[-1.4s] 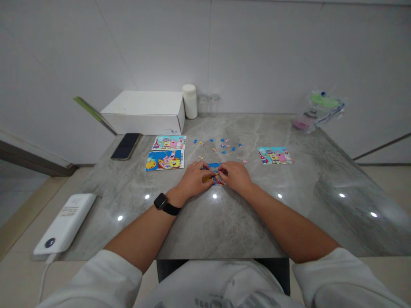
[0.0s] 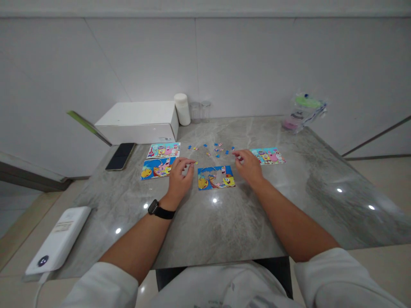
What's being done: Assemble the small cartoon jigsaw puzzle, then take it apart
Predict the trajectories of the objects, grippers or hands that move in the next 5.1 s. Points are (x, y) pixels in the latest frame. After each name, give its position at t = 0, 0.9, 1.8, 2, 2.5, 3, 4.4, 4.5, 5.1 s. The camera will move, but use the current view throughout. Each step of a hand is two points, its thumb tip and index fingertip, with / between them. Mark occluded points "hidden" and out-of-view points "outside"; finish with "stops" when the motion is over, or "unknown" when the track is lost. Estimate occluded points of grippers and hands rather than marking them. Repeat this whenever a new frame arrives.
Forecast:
left hand: (192, 165)/(195, 163) (188, 164)/(188, 158) stops
right hand: (237, 161)/(231, 155) (243, 160)/(242, 160) (241, 160)/(237, 157) (238, 160)/(233, 155) (239, 157)/(236, 150) (240, 157)/(236, 150) (235, 151)/(232, 149) (235, 153)/(233, 151) (225, 147)/(224, 145)

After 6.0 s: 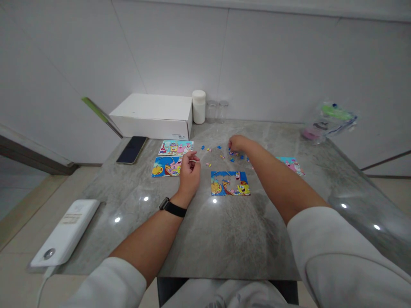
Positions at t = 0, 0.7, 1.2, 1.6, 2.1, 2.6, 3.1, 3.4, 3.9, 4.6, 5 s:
small blue jigsaw piece: (230, 148) (226, 164) (218, 171) (218, 169) (219, 172) (216, 174) (216, 175) (224, 164) (217, 174) hidden hidden
left hand: (198, 162)/(196, 153) (209, 165)/(211, 167) (215, 171)/(212, 175) (215, 171)/(214, 175) (212, 182)/(213, 173) (214, 183)/(213, 175) (214, 184)/(214, 177) (214, 183)/(215, 178) (211, 181)/(214, 179) (201, 167)/(206, 167) (198, 163)/(201, 164)
right hand: (229, 151)/(229, 149) (225, 166)/(225, 164) (219, 172)/(218, 172) (220, 172)/(218, 172) (220, 173)/(218, 173) (218, 176)/(215, 177) (218, 176)/(216, 176) (225, 165)/(223, 166) (217, 177)/(217, 178) (245, 143)/(245, 144) (264, 135)/(264, 137)

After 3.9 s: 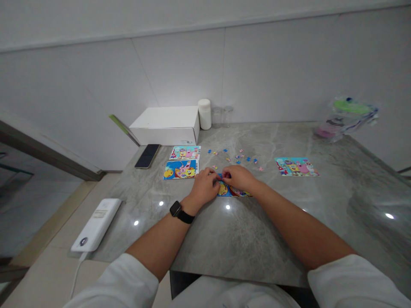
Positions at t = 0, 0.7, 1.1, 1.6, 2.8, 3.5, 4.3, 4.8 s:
small blue jigsaw piece: (209, 151) (209, 151) (209, 151) (209, 151) (218, 152) (238, 163) (233, 174) (231, 175)
left hand: (217, 183)/(221, 181) (207, 169)/(211, 169) (203, 165)/(206, 166) (201, 164)/(201, 160) (205, 165)/(204, 160) (222, 177)/(223, 176) (231, 195)/(233, 189) (231, 195)/(233, 191)
right hand: (224, 179)/(224, 180) (249, 145)/(249, 146) (268, 136)/(269, 138) (227, 149)/(226, 147) (218, 155)/(218, 151) (239, 162)/(240, 160) (235, 176)/(232, 176) (234, 177)/(231, 177)

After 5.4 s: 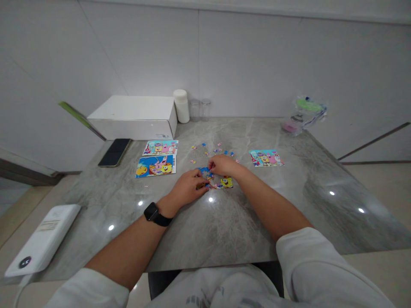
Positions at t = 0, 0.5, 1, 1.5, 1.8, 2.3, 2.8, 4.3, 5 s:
left hand: (208, 189)/(210, 184) (209, 188)/(211, 184) (209, 188)/(211, 183) (208, 187)/(211, 179) (208, 186)/(210, 177) (210, 185)/(211, 175) (210, 186)/(211, 176) (211, 179)/(213, 173) (213, 181)/(213, 172)
right hand: (212, 171)/(210, 170) (211, 169)/(211, 168) (212, 170)/(211, 168) (212, 170)/(211, 169) (212, 170)/(210, 169) (213, 166)/(211, 166) (211, 169)/(211, 168) (225, 170)/(221, 171) (224, 171)/(221, 172)

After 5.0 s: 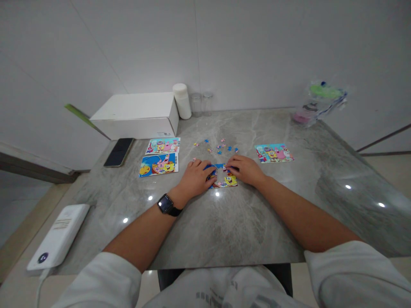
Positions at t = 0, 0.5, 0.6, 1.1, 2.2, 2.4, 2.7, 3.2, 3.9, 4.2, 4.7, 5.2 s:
left hand: (216, 179)/(217, 170) (216, 179)/(216, 170) (216, 179)/(214, 169) (216, 180)/(217, 172) (216, 179)/(215, 171) (214, 175)/(214, 169) (200, 169)/(202, 163) (204, 187)/(201, 175) (192, 164)/(193, 159) (188, 161)/(190, 156) (192, 161)/(194, 160) (193, 162)/(197, 157)
right hand: (228, 168)/(225, 169) (229, 169)/(225, 169) (229, 168)/(225, 169) (228, 169)/(226, 170) (228, 169)/(225, 168) (229, 166)/(226, 166) (232, 168)/(229, 166) (231, 178)/(229, 173) (233, 168)/(230, 165) (241, 158)/(235, 155) stops

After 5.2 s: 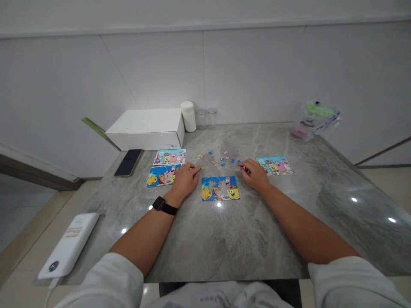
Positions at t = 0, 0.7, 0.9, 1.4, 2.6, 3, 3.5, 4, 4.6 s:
small blue jigsaw piece: (211, 153) (211, 153) (211, 153) (212, 155) (208, 172) (214, 174) (213, 180) stops
left hand: (197, 173)/(201, 168) (201, 173)/(203, 169) (202, 173)/(205, 169) (202, 174)/(205, 169) (206, 174)/(203, 177) (213, 186)/(207, 180) (215, 193)/(207, 186) (215, 193)/(209, 185) (213, 188)/(213, 184)
right hand: (242, 168)/(237, 167) (229, 151)/(226, 149) (214, 150)/(211, 148) (214, 158)/(213, 157) (209, 173)/(208, 171) (217, 177)/(214, 176) (217, 181)/(215, 182) stops

